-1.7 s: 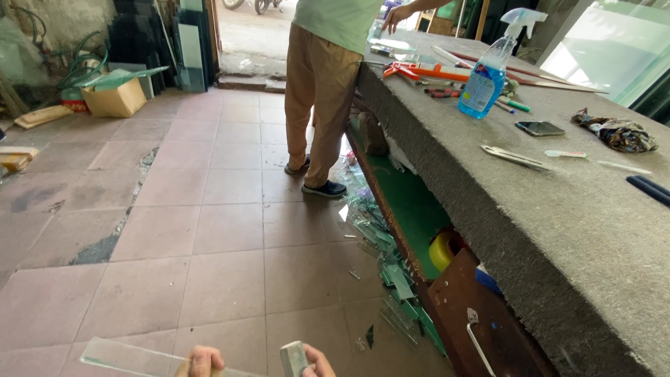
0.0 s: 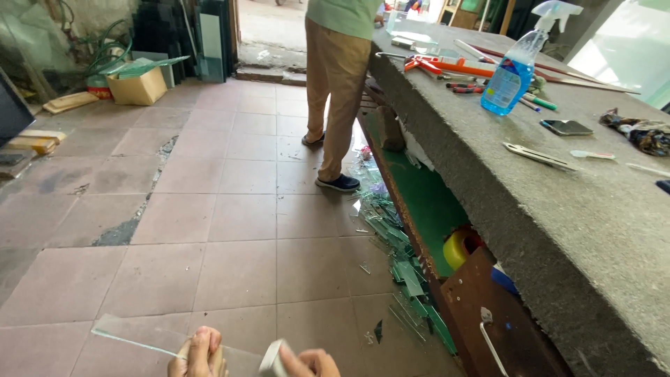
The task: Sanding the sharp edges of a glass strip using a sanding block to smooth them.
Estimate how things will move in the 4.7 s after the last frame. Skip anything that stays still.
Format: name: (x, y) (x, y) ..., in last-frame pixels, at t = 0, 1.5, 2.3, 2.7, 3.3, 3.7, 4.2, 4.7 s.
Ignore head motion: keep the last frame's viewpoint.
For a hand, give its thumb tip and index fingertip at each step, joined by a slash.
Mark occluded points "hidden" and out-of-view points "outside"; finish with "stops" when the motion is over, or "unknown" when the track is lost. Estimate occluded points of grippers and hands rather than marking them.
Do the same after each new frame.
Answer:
clear curved glass strip: (180, 343) outside outside outside outside outside outside outside
grey-white sanding block: (274, 362) outside outside outside outside outside outside outside
left hand: (202, 329)/(215, 355) outside outside outside outside outside outside outside
right hand: (282, 348)/(293, 369) outside outside outside outside outside (327, 376)/outside outside

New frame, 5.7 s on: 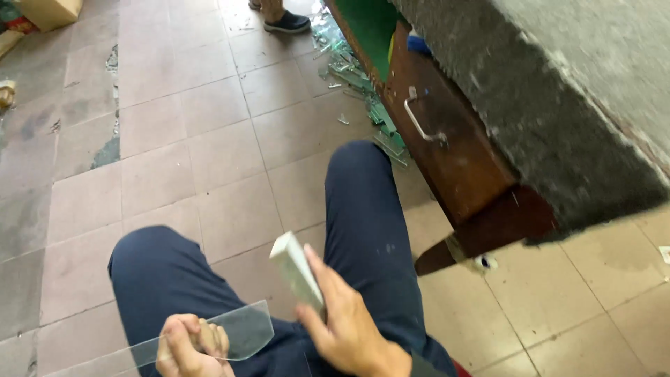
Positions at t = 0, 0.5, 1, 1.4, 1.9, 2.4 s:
clear curved glass strip: (176, 343) (174, 163) (125, 162) (114, 189) (145, 199) (136, 201)
grey-white sanding block: (298, 274) (290, 238) (283, 203) (202, 183) (213, 196) (262, 196)
left hand: (170, 318)/(200, 330) (200, 164)/(191, 144) (97, 141)/(132, 149) (98, 168)/(120, 183) (133, 183)/(148, 195) (120, 186)/(139, 195)

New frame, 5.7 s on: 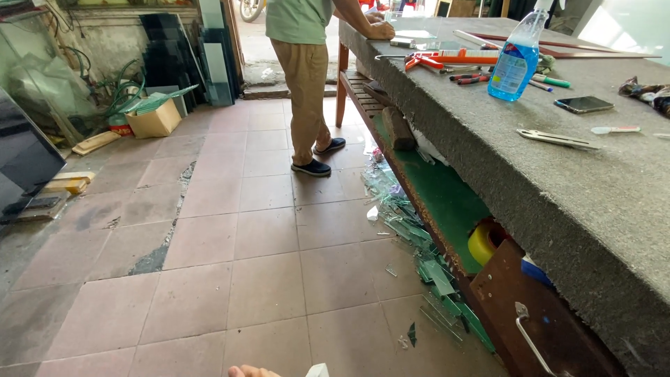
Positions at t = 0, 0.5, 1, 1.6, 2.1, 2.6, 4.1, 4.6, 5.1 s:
clear curved glass strip: hidden hidden outside outside outside outside outside outside (265, 358)
grey-white sanding block: hidden hidden hidden outside outside outside hidden hidden (350, 363)

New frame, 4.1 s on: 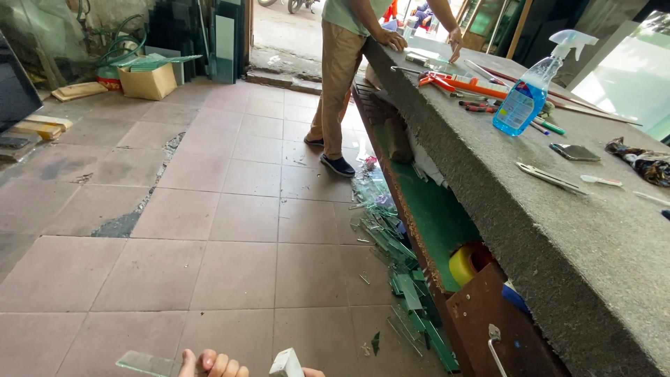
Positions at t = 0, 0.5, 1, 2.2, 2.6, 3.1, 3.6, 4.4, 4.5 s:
clear curved glass strip: (180, 370) (206, 352) (231, 335) (233, 348) (235, 350) (241, 351) (254, 351) (287, 364) (289, 367)
grey-white sanding block: hidden hidden (320, 351) outside outside (314, 356) outside (327, 368) (333, 355)

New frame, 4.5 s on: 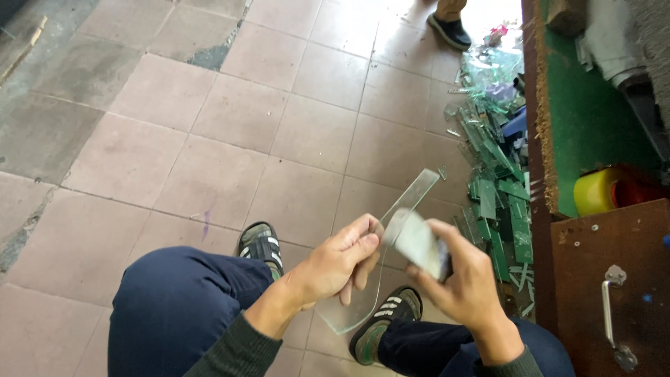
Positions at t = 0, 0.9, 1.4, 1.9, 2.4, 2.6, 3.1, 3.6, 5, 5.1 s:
clear curved glass strip: (372, 241) (378, 246) (344, 224) (329, 239) (353, 241) (354, 243) (370, 257) (376, 271) (337, 247) (335, 243)
grey-white sanding block: (417, 244) (444, 212) (370, 293) (355, 294) (352, 289) (361, 268) (401, 234) (444, 228) (347, 298) (353, 287)
left hand: (378, 236)/(380, 251) (378, 249)/(366, 256) (347, 217)/(349, 229) (323, 222)/(325, 228) (359, 239)/(359, 249) (350, 240)/(361, 250) (372, 246)/(375, 266) (376, 261)/(377, 277) (344, 253)/(347, 248) (339, 237)/(340, 238)
right hand: (409, 269)/(424, 230) (434, 230)/(456, 207) (365, 323)/(371, 267) (348, 318)/(360, 270) (349, 318)/(357, 266) (358, 293)/(364, 256) (396, 255)/(409, 229) (434, 225)/(446, 216) (344, 320)/(350, 273) (352, 309)/(359, 267)

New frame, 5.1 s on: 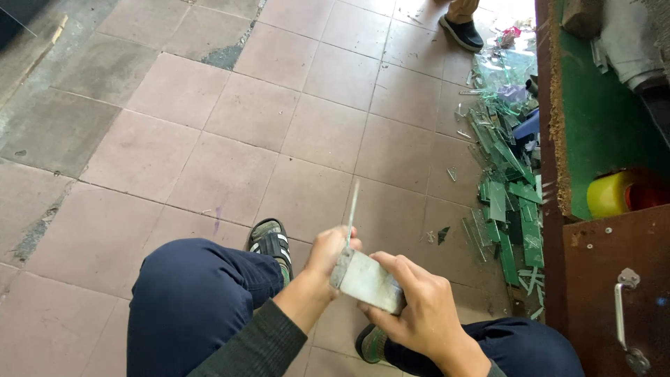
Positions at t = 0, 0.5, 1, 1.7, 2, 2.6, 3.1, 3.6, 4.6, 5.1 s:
clear curved glass strip: (348, 239) (343, 210) (359, 221) (371, 238) (380, 247) (386, 250) (363, 236) (341, 213) (363, 214) (389, 250)
grey-white sanding block: (367, 281) (372, 287) (399, 250) (415, 243) (448, 220) (462, 218) (404, 249) (374, 281) (397, 273) (453, 225)
left hand: (352, 233)/(353, 234) (330, 199)/(338, 214) (355, 211)/(356, 228) (370, 230)/(363, 245) (374, 237)/(368, 252) (378, 242)/(370, 256) (363, 224)/(366, 240) (328, 202)/(341, 215) (356, 207)/(358, 226) (379, 237)/(379, 256)
right hand: (366, 302)/(374, 261) (370, 308)/(375, 263) (393, 274)/(406, 239) (407, 264)/(423, 231) (435, 236)/(460, 213) (447, 227)/(467, 213) (397, 275)/(407, 241) (372, 307)/(380, 260) (394, 297)/(397, 251) (440, 244)/(464, 214)

